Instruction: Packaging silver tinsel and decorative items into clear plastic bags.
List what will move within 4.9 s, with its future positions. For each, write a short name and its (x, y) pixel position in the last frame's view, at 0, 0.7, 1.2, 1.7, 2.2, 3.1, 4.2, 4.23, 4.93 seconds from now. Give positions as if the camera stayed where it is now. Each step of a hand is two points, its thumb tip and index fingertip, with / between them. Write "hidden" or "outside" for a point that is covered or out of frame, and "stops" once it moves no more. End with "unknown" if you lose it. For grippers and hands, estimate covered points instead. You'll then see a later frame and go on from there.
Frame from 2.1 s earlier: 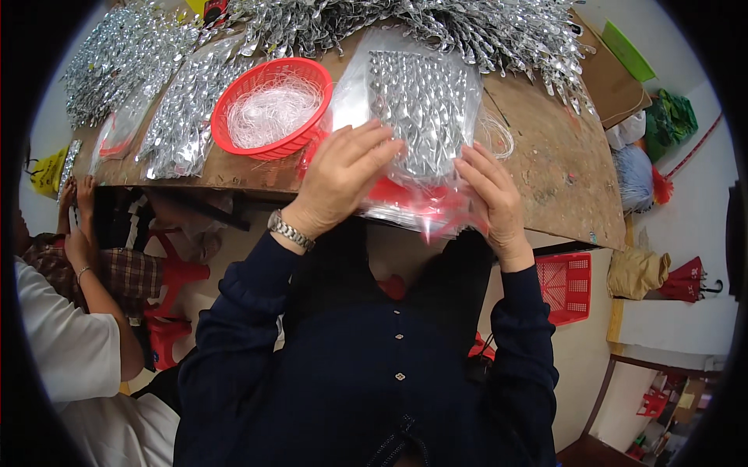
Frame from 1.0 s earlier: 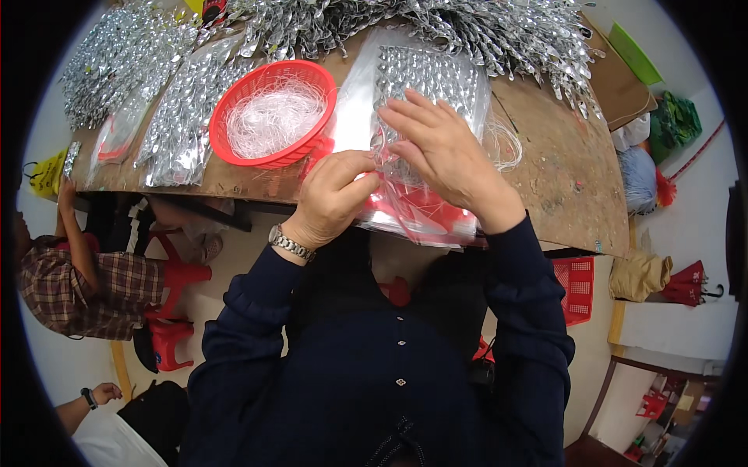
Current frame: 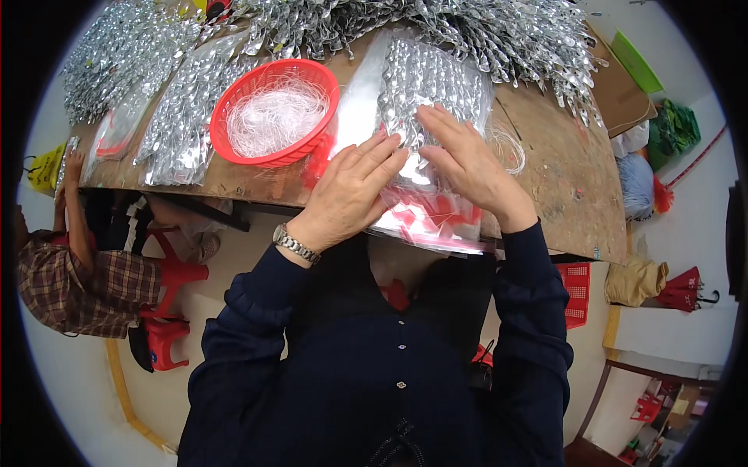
clear plastic bag of silver tinsel: (432, 107) (437, 105) (432, 110) (430, 125) (433, 130) (433, 131) (424, 129) stops
pink adhesive backing strip: (435, 242) hidden hidden hidden hidden (434, 208) (423, 220) (421, 220) (441, 227)
left hand: (383, 193)/(405, 151) (386, 195)/(401, 149) (380, 195)/(400, 156) (380, 182)/(394, 161) (377, 187)/(394, 168) (364, 182)/(374, 173) (349, 202)/(353, 188) stops
right hand: (418, 156)/(422, 111) (408, 134)/(410, 101) (408, 136)/(405, 101) (471, 161)/(454, 134) (504, 243)/(501, 212) (488, 218)/(486, 208) (383, 220)/(381, 211) (381, 220)/(379, 211) (360, 208)/(362, 202)

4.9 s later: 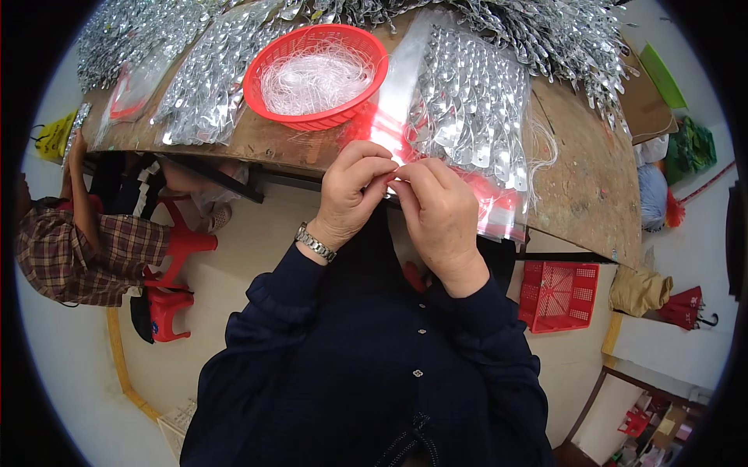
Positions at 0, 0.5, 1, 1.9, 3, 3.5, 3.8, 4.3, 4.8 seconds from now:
clear plastic bag of silver tinsel: (470, 107) (471, 109) (470, 109) (471, 112) (469, 116) (478, 119) stops
pink adhesive backing strip: (482, 208) (479, 209) (478, 210) (478, 205) (497, 249) (508, 250) (512, 250) (517, 251) hidden
right hand: (401, 181)/(405, 175) (402, 181)/(403, 176) (409, 185)/(410, 183) (406, 179)/(410, 175) (526, 292)/(527, 296) (591, 305)/(591, 305) (530, 273)/(530, 270) (527, 245)/(526, 240) (525, 234)/(532, 230)

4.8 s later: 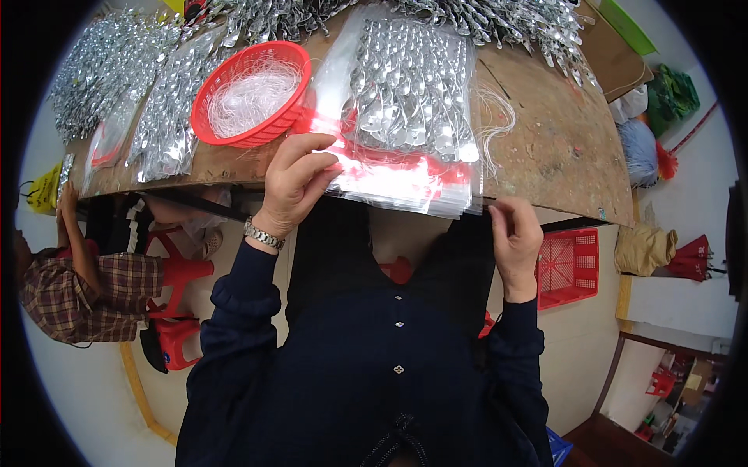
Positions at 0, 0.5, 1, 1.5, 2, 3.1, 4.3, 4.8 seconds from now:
left hand: (335, 170)/(332, 159) (336, 164)/(334, 156) (324, 145)/(327, 145) (333, 145)/(334, 142) (333, 132)/(339, 133) (342, 122)/(332, 133) (340, 125)/(329, 133) (327, 128)/(321, 130)
right hand: (493, 208)/(498, 203) (479, 182)/(480, 167) (480, 166)/(480, 167) (478, 160)/(475, 163) (480, 156)/(476, 162) (472, 145)/(477, 157) (475, 148)/(480, 146) (476, 148)/(479, 142)

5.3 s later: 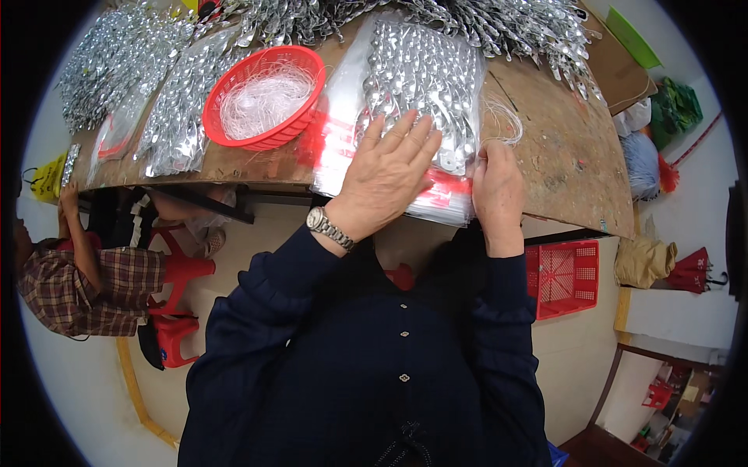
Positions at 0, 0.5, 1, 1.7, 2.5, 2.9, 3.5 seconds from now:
left hand: (426, 179)/(437, 135) (428, 186)/(437, 131) (418, 182)/(429, 128) (392, 174)/(364, 106) (332, 145)/(327, 126) (335, 142)/(334, 123) (360, 122)/(370, 131)
right hand: (485, 160)/(486, 154) (499, 163)/(496, 152) (417, 182)/(459, 133) (435, 180)/(479, 143) (385, 149)/(380, 111) (388, 143)/(378, 103) (393, 143)/(385, 111)

